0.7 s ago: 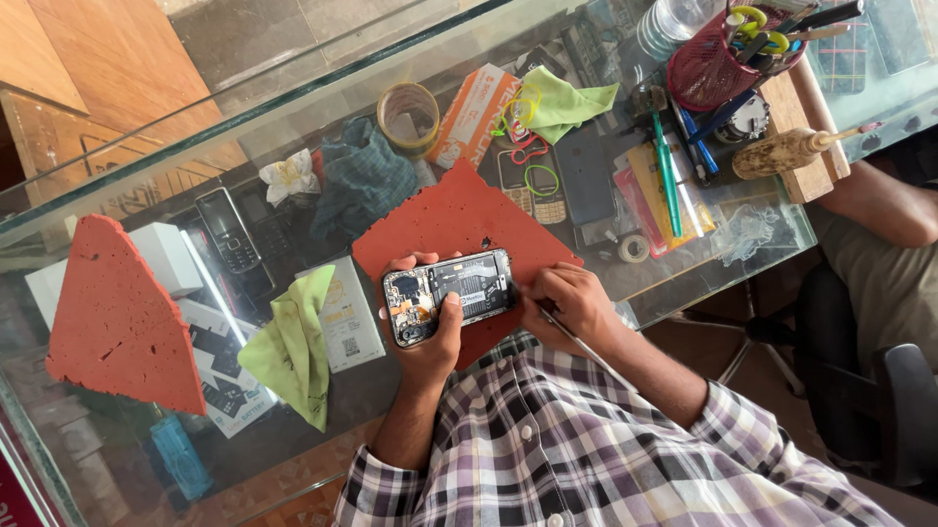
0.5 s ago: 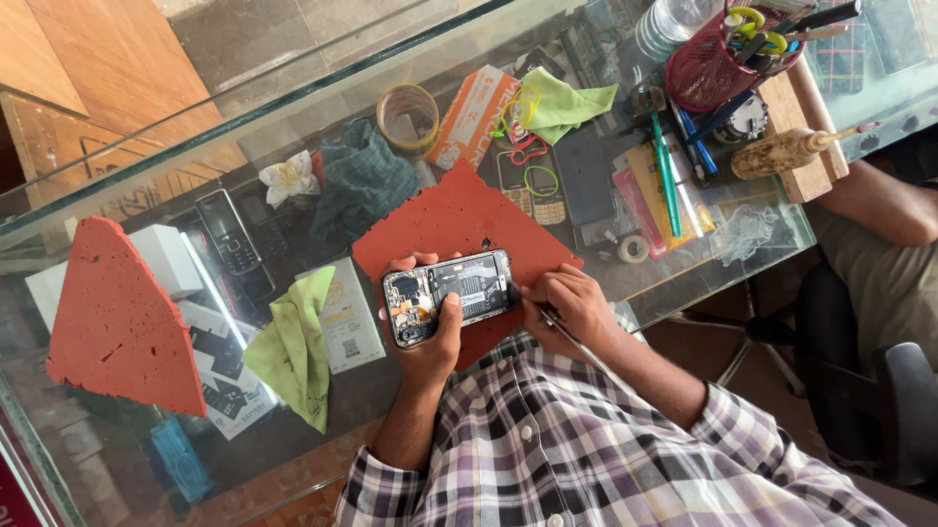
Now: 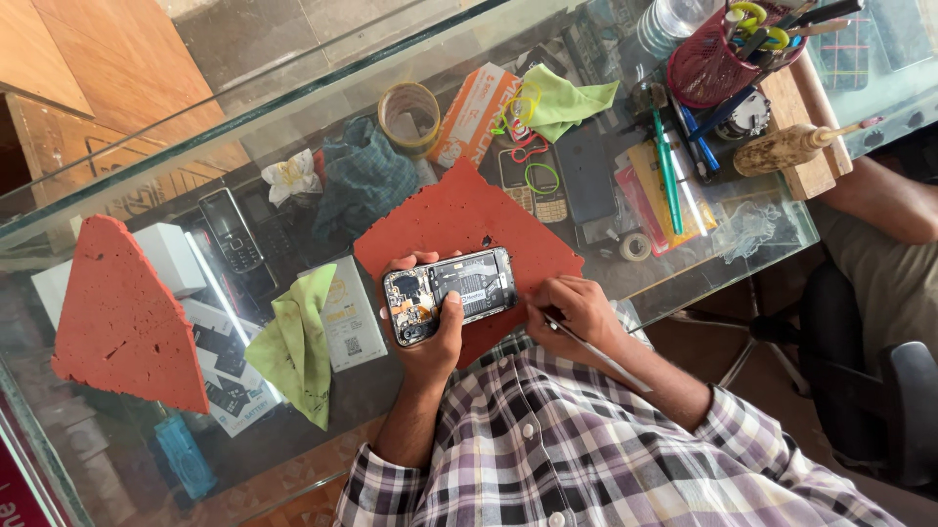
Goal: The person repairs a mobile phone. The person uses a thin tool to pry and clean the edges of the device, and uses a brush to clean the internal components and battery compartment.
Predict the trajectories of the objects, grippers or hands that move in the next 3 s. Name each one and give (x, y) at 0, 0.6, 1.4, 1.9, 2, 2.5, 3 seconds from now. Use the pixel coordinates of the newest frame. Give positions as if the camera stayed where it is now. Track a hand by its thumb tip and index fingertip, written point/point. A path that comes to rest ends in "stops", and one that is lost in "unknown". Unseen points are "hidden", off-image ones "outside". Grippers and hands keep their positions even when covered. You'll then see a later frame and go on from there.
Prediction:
opened smartphone: (448, 294) (448, 295) (451, 301) (452, 303) (452, 303) (452, 304) (463, 267)
thin metal pry tool: (589, 347) (579, 346) (591, 350) (577, 344) (564, 323) (569, 307) (616, 224)
right hand: (530, 304)/(543, 308) (533, 307)/(543, 305) (538, 310)/(543, 305) (527, 300)/(540, 300) (521, 283)/(532, 283) (527, 290)/(539, 291) (636, 211)/(607, 168)

